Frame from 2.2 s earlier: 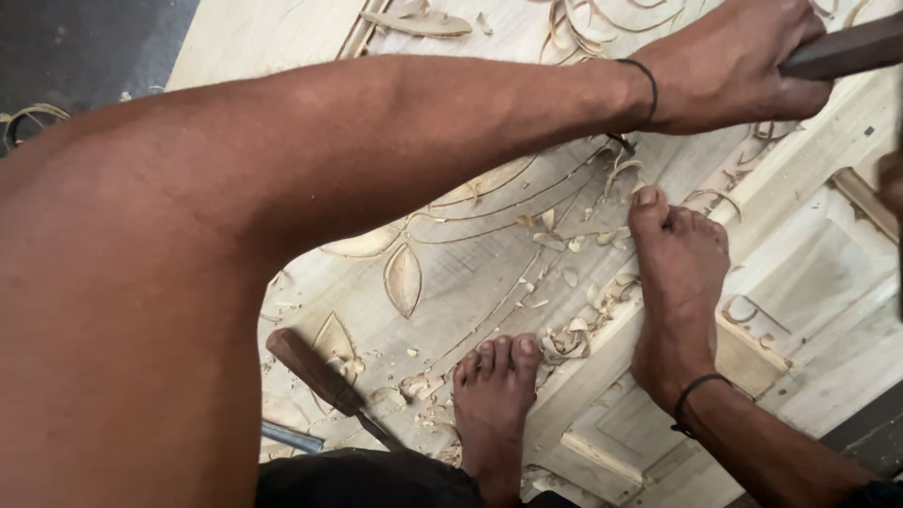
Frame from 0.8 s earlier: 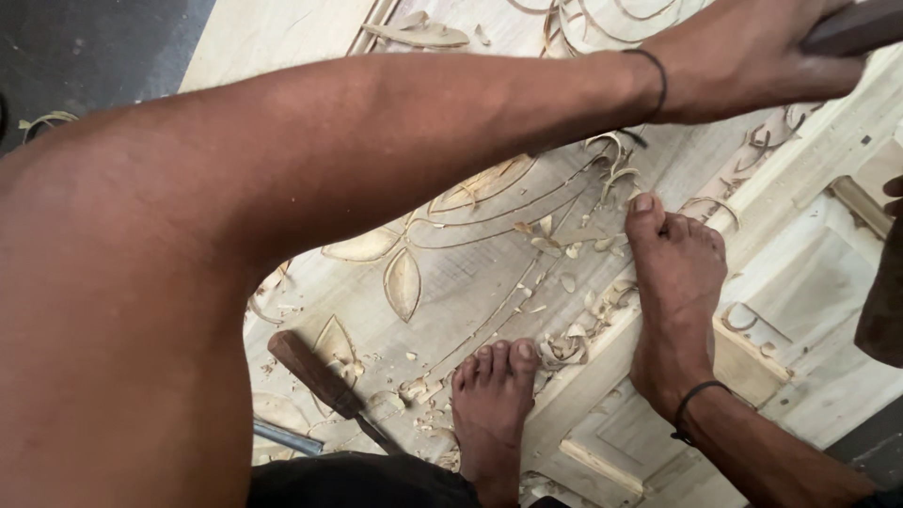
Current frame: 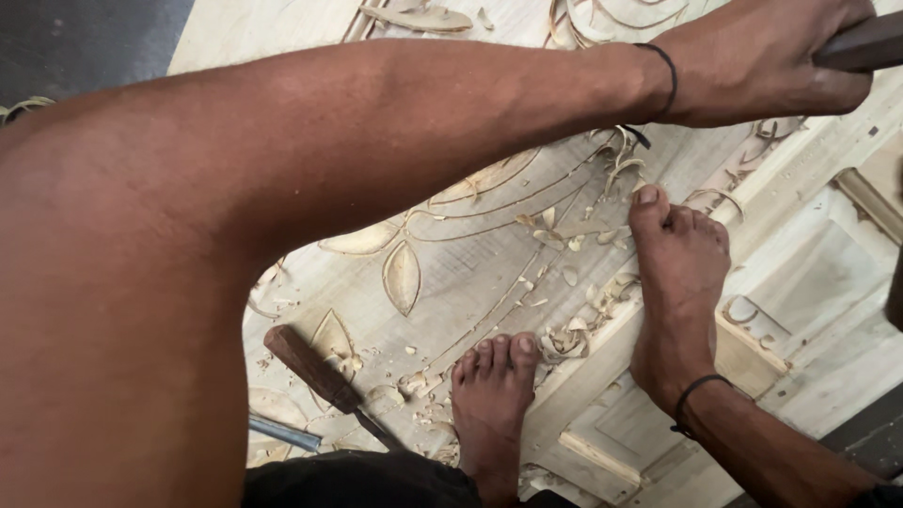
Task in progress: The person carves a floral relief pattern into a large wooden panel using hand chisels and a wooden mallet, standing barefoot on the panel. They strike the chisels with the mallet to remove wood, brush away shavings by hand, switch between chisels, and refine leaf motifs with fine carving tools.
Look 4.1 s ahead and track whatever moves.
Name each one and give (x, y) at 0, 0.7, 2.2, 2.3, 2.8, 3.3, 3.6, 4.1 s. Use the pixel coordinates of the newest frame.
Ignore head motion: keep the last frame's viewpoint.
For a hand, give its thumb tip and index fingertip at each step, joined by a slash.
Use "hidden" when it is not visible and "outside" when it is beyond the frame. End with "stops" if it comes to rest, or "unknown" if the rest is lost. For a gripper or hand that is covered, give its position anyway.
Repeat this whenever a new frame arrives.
chisel with dark faceted wooden handle: (864, 47) (796, 38) (784, 59) (785, 60) (796, 59) (799, 49) (790, 35) (767, 30)
dark wooden mallet: (896, 289) (853, 302) (804, 207) (817, 322) (839, 134) (853, 289) (855, 287) (845, 70)
left hand: (858, 85)/(837, 64) (786, 87)/(774, 53) (779, 95)/(741, 76) (783, 94)/(744, 79) (780, 100)/(747, 78) (780, 98)/(740, 75) (770, 93)/(737, 71) (745, 77)/(720, 64)
right hand: (646, 219)/(648, 222) (636, 212)/(638, 250) (602, 219)/(601, 275) (594, 222)/(603, 265) (622, 218)/(616, 279) (625, 215)/(620, 281) (626, 216)/(618, 279) (629, 218)/(625, 287)

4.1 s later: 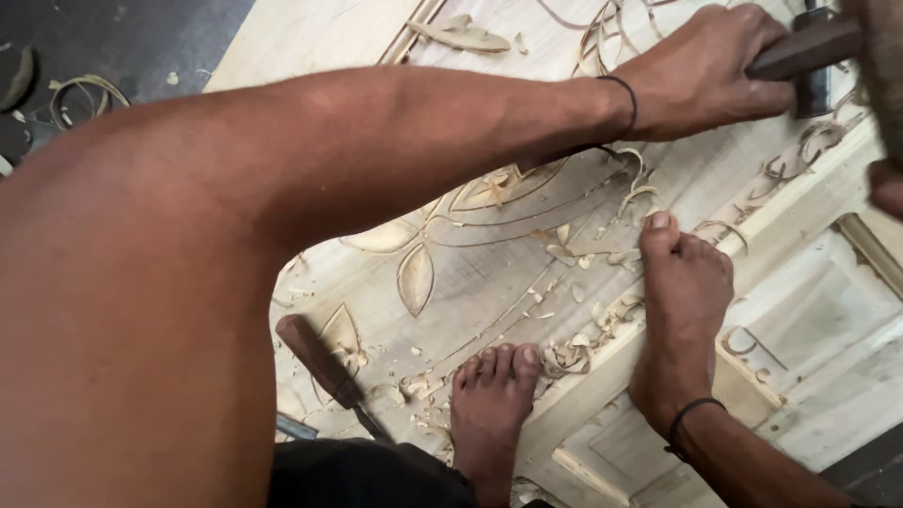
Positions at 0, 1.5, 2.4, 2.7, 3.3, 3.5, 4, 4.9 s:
chisel with dark faceted wooden handle: (804, 49) (777, 4) (850, 20) (859, 29) (849, 47) (844, 45) (830, 53) (833, 48)
dark wooden mallet: (883, 85) (900, 219) (893, 282) (895, 279) (888, 278) (886, 278) (891, 104) (864, 308)
left hand: (781, 92)/(755, 80) (792, 45)/(769, 40) (875, 49)/(864, 37) (859, 66)/(834, 52) (833, 91)/(829, 50) (827, 92)/(816, 51) (799, 99)/(787, 67) (835, 76)/(817, 57)
right hand: (662, 214)/(651, 283) (654, 220)/(646, 283) (666, 212)/(654, 274) (661, 210)/(648, 270) (662, 210)/(650, 273) (662, 211)/(648, 272) (674, 209)/(661, 270) (652, 212)/(641, 268)

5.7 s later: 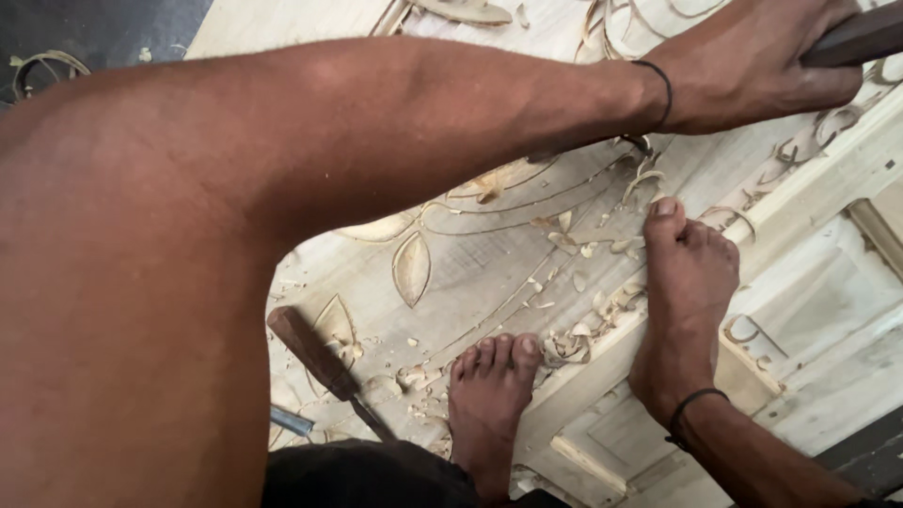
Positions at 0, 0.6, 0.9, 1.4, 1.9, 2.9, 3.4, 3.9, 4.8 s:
chisel with dark faceted wooden handle: (855, 40) (843, 34) (828, 39) (819, 38) (841, 28) (893, 7) (884, 27) (866, 27) (799, 35)
dark wooden mallet: hidden hidden outside (891, 254) outside hidden hidden (896, 286) (872, 278)
left hand: (652, 249)/(650, 216) (521, 366)/(522, 340) (521, 366)/(523, 338) (525, 364)/(528, 340) (524, 361)/(526, 338) (522, 366)/(521, 339) (525, 369)/(526, 340) (521, 367)/(519, 342) (516, 370)/(515, 348)
right hand: (671, 201)/(657, 273) (670, 204)/(654, 267) (658, 205)/(648, 270) (666, 198)/(653, 262) (656, 208)/(643, 269) (662, 204)/(649, 267) (655, 207)/(639, 267) (659, 210)/(646, 276) (662, 204)/(648, 264)

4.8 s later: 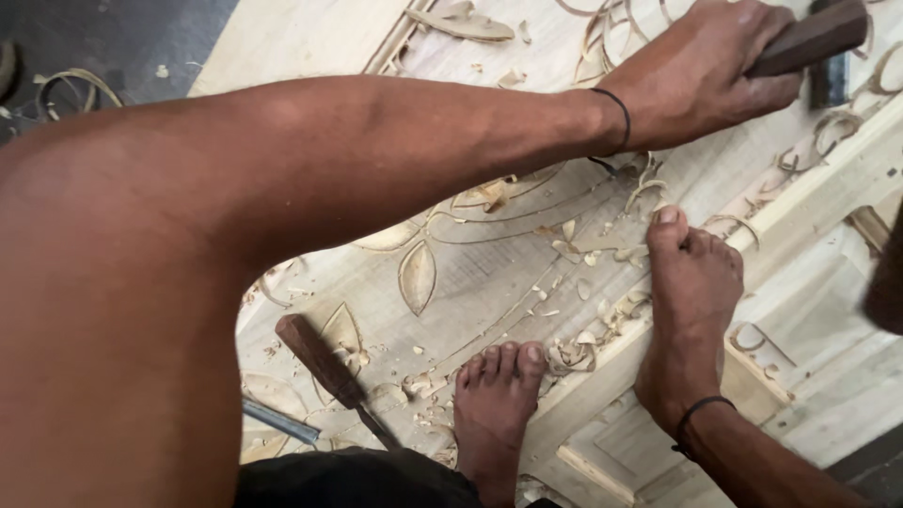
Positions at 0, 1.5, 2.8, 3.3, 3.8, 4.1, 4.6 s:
chisel with dark faceted wooden handle: (807, 41) (826, 43) (808, 26) (824, 33) (842, 35) (842, 39) (786, 32)
dark wooden mallet: (887, 275) (887, 297) (870, 281) (876, 301) outside outside outside
left hand: (530, 373)/(529, 351) (813, 88)/(806, 41) (810, 62)/(805, 31) (843, 55)/(845, 31) (838, 76)/(835, 27) (832, 84)/(827, 36) (784, 83)/(761, 66)
right hand: (675, 205)/(661, 265) (665, 217)/(655, 281) (648, 226)/(644, 288) (672, 216)/(657, 279) (665, 215)/(655, 283) (669, 216)/(654, 281) (895, 144)/outside

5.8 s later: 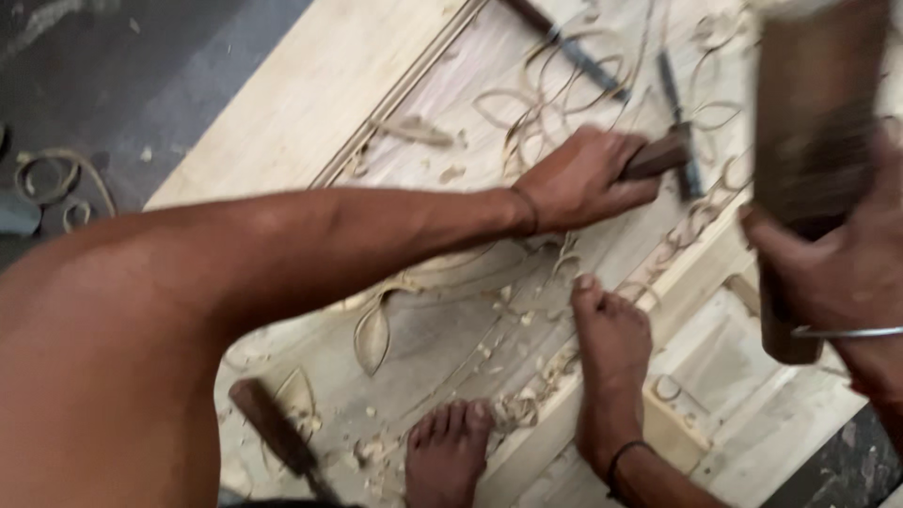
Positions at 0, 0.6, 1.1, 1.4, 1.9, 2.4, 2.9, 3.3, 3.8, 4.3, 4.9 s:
chisel with dark faceted wooden handle: (653, 157) (671, 152) (667, 150) (663, 153) (655, 143) (645, 143) (594, 117) (632, 101) (688, 117) (688, 135) (683, 145)
dark wooden mallet: (818, 141) (789, 200) (757, 177) (750, 184) (760, 259) (740, 190) (751, 247) (742, 243) (770, 296) (732, 155) (724, 167)
left hand: (574, 282)/(563, 264) (487, 430)/(485, 408) (489, 424)/(489, 397) (488, 423)/(486, 393) (486, 423)/(487, 393) (488, 424)/(485, 394) (489, 426)/(490, 395) (484, 429)/(484, 395) stops
right hand: (747, 222)/(810, 159) (736, 212)/(735, 200) (724, 243)/(716, 232) (717, 236)/(718, 229) (722, 215)/(720, 217) (705, 225)/(707, 220) (654, 244)/(667, 251) (607, 265)/(619, 290) (591, 271)/(595, 316) (595, 263)/(595, 323) (591, 262)/(589, 305)

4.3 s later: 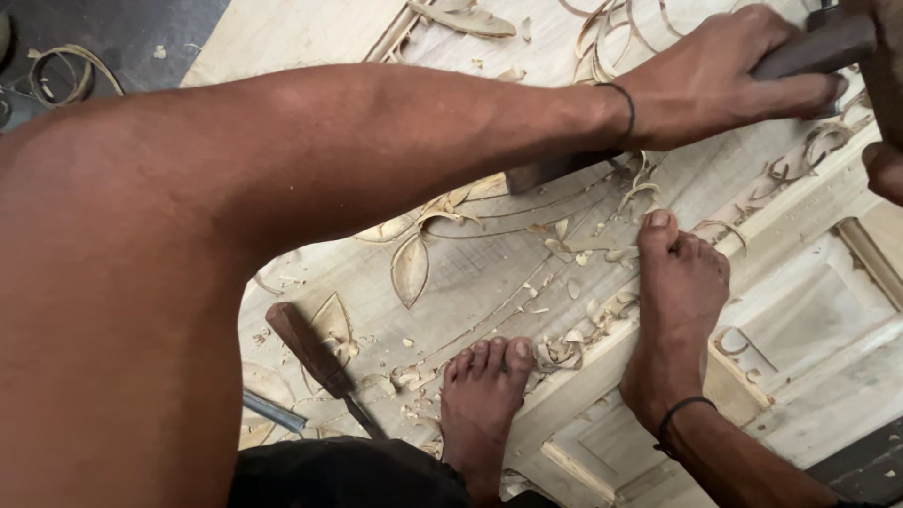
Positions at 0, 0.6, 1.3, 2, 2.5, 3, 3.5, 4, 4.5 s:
chisel with dark faceted wooden handle: (814, 49) (805, 62) (815, 32) (801, 75) (798, 75) outside (775, 66) (818, 48) (808, 62)
dark wooden mallet: (883, 78) (866, 95) (860, 95) (854, 95) (869, 300) (874, 296) (863, 94) (872, 273) (867, 108)
right hand: (664, 213)/(652, 280) (660, 212)/(647, 259) (665, 214)/(646, 272) (650, 212)/(636, 267) (633, 215)/(624, 268) (638, 221)/(625, 273) (641, 224)/(626, 275) (649, 221)/(634, 271) (654, 221)/(635, 271)

